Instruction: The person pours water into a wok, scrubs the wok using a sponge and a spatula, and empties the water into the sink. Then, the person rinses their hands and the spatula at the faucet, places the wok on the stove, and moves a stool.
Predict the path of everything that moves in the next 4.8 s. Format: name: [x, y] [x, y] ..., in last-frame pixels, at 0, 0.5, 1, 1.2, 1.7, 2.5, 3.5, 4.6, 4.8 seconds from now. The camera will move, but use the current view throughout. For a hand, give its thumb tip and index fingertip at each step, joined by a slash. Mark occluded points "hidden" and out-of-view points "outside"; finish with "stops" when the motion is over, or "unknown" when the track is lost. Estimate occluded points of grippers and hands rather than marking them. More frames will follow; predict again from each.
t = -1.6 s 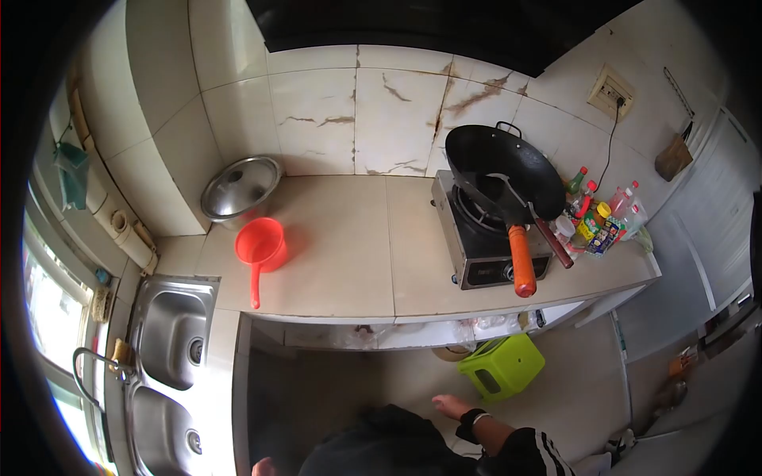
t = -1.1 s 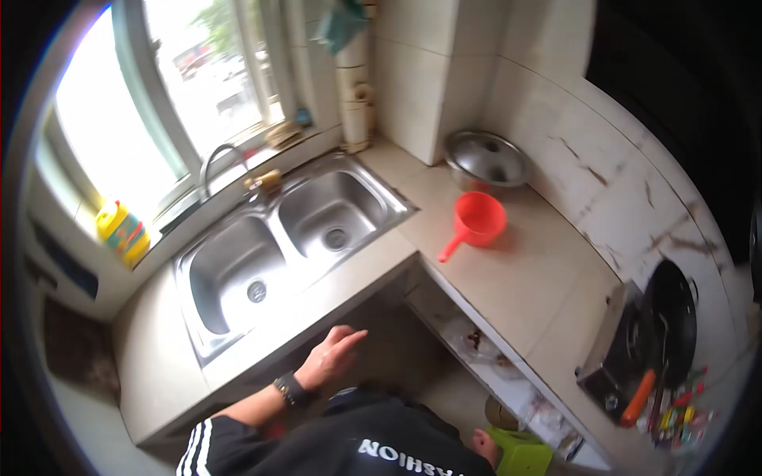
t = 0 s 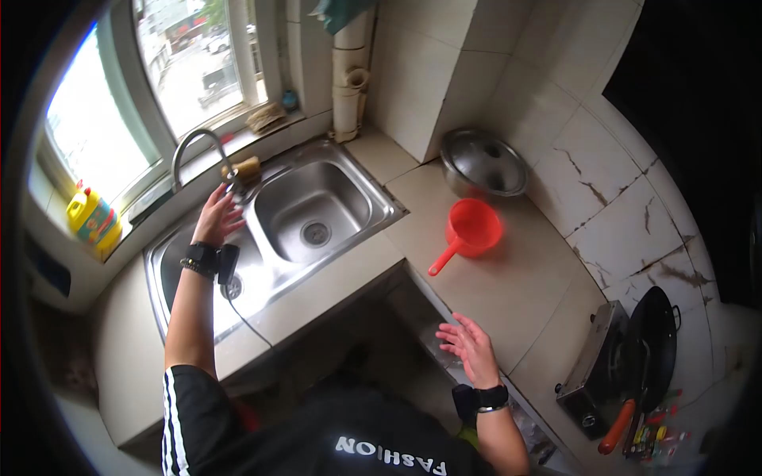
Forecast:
red plastic water scoop: [473, 230] [471, 227] [470, 227] [471, 229] [494, 248] [543, 278] [685, 351] [689, 349] [699, 327]
yellow loofah sponge: [243, 170] [243, 170] [243, 170] [248, 168] [260, 142] [383, 178] [401, 211] [412, 217] [408, 211]
left hand: [231, 193]/[227, 184] [252, 172]/[239, 167] [252, 165]/[236, 165] [249, 163]/[243, 163] [261, 143]/[256, 144] [367, 183]/[369, 168] [384, 209]/[386, 194] [397, 216]/[398, 201] [393, 211]/[394, 197]
right hand: [460, 329]/[454, 317] [455, 247]/[445, 247] [457, 261]/[454, 260] [462, 265]/[457, 263] [490, 284]/[481, 277] [537, 329]/[531, 324] [681, 368]/[683, 375] [678, 382]/[682, 380] [686, 356]/[683, 358]

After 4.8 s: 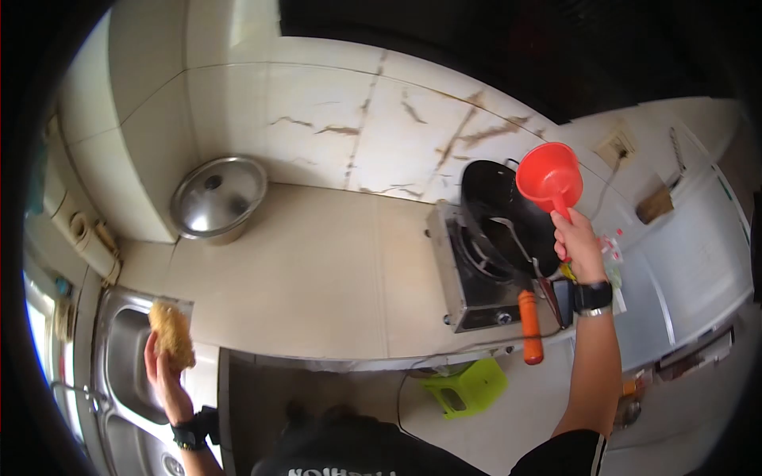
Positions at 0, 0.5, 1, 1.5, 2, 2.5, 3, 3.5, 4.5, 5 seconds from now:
red plastic water scoop: [549, 177] [255, 290] [217, 278] stops
yellow loofah sponge: [171, 334] [162, 340] [178, 338] [304, 331] [488, 393] [534, 385] [572, 333] [573, 312] [562, 270] [538, 229]
metal spatula with dark handle: [533, 262] [533, 262] [533, 262] [533, 262] [533, 262] [533, 262] [533, 262] [533, 262] [533, 262] [492, 233]
left hand: [160, 352]/[155, 332] [150, 356]/[150, 339] [162, 358]/[162, 337] [295, 365]/[287, 329] [480, 419]/[488, 402] [519, 356]/[500, 324] [541, 356]/[535, 325] [515, 336]/[522, 318] [550, 305]/[562, 288] [515, 261]/[514, 254]
right hand: [554, 218]/[552, 220] [284, 324]/[277, 332] [228, 305]/[225, 311] [310, 381]/[333, 342] [474, 418]/[496, 384] [532, 401]/[537, 384] [571, 352]/[566, 333] [575, 333]/[574, 306] [574, 288]/[556, 266] [554, 239]/[539, 227]

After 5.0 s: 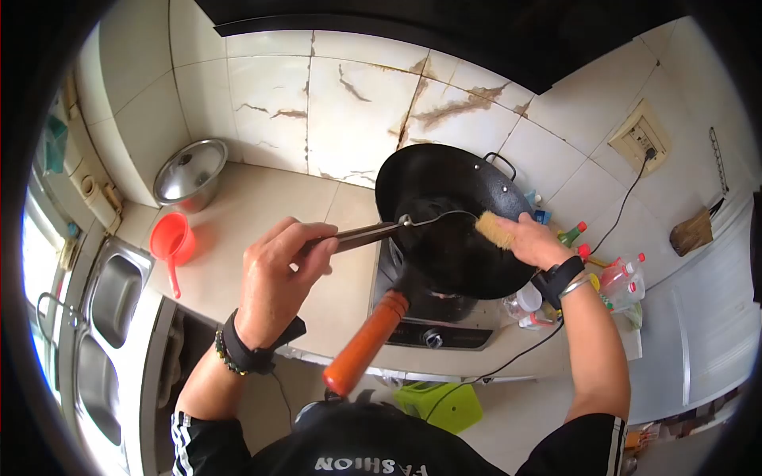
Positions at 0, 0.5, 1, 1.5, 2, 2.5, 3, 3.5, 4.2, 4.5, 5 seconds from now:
yellow loofah sponge: [497, 230] [455, 234] [443, 225] [493, 235] [436, 268] [444, 209] [492, 255] [407, 239] [492, 235] [447, 262] [459, 207]
metal spatula with dark handle: [402, 223] [406, 233] [407, 247] [402, 240] [375, 227] [378, 251] [366, 246] [367, 244] [364, 249] stops
left hand: [330, 246]/[331, 235] [376, 238]/[366, 217] [390, 252]/[380, 233] [402, 301]/[410, 285] [372, 321]/[383, 321] [362, 352]/[374, 358] [362, 355]/[373, 365] [363, 364]/[373, 369] [363, 357]/[373, 368] [367, 361]/[373, 370] [369, 362]/[376, 369]
right hand: [517, 246]/[499, 227] [482, 257]/[471, 247] [460, 235]/[450, 224] [504, 239]/[500, 236] [462, 277]/[436, 263] [471, 222]/[449, 211] [507, 265]/[499, 260] [427, 254]/[409, 235] [507, 251]/[494, 232] [470, 276]/[453, 266] [481, 225]/[469, 211]

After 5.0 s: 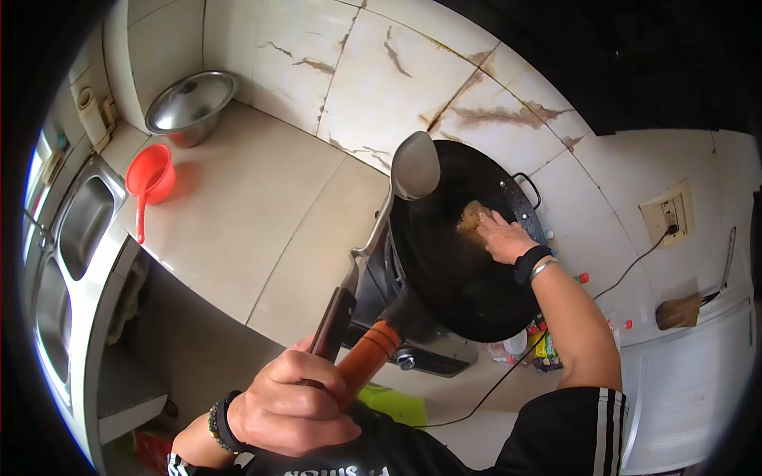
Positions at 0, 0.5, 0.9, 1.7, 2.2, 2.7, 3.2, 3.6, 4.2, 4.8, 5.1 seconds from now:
yellow loofah sponge: [473, 223] [470, 314] [409, 207] [474, 280] [473, 223] [491, 297] [435, 248] [466, 237] [489, 254] [448, 233] [504, 226]
metal spatula with dark handle: [361, 255] [372, 261] [358, 251] [365, 257] [361, 258] [385, 270] [382, 269] [383, 271] [463, 313] [469, 321] [469, 309]
left hand: [342, 418]/[351, 432] [343, 419]/[352, 438] [344, 424]/[349, 437] [345, 418]/[352, 438] [346, 418]/[353, 438] [331, 421]/[333, 431] [337, 424]/[341, 432] [349, 424]/[356, 437] [377, 405]/[364, 394] [375, 387]/[346, 365] [337, 431]/[302, 388]
right hand: [490, 249]/[482, 231] [483, 325]/[473, 315] [419, 233]/[415, 207] [483, 303]/[475, 283] [498, 232]/[484, 227] [506, 306]/[496, 301] [453, 270]/[441, 256] [481, 261]/[472, 248] [503, 276]/[499, 270] [466, 256]/[463, 248] [500, 240]/[497, 240]

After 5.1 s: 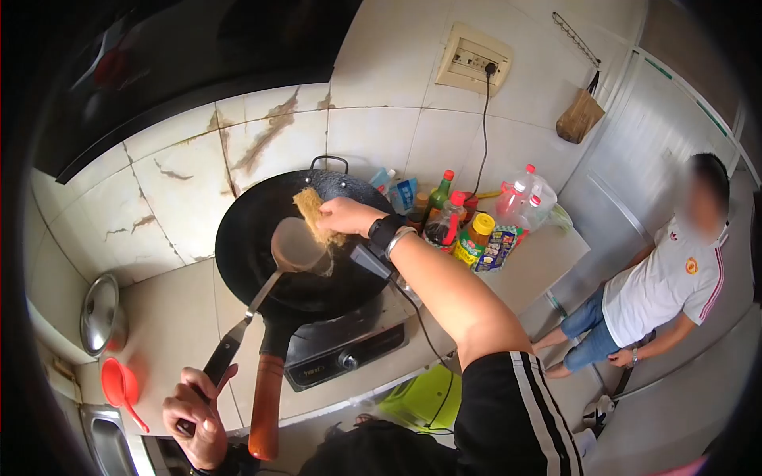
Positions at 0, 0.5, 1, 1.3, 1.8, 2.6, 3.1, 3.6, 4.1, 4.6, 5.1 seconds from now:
yellow loofah sponge: [316, 214] [320, 193] [309, 179] [317, 209] [315, 213] [247, 250] [326, 216] [304, 208] [302, 213] [327, 206] [330, 229]
metal spatula with dark handle: [250, 313] [268, 308] [240, 313] [228, 318] [228, 314] [247, 305] [237, 313] [224, 306] [243, 311] [238, 324] [222, 302]
left hand: [213, 427]/[198, 416] [220, 426]/[196, 366] [210, 380]/[230, 360] [233, 395]/[222, 360] [215, 388]/[205, 348] [233, 376]/[227, 333] [221, 386]/[215, 347] [213, 376]/[205, 338] [229, 385]/[221, 348] [214, 387]/[213, 351] [227, 378]/[214, 343]
right hand: [320, 226]/[322, 226] [326, 209]/[331, 207] [310, 191]/[309, 183] [329, 227]/[332, 212] [336, 218]/[330, 208] [275, 249]/[266, 242] [333, 215]/[329, 215] [319, 218]/[316, 207] [320, 216]/[319, 215] [342, 210]/[338, 208] [348, 231]/[347, 228]

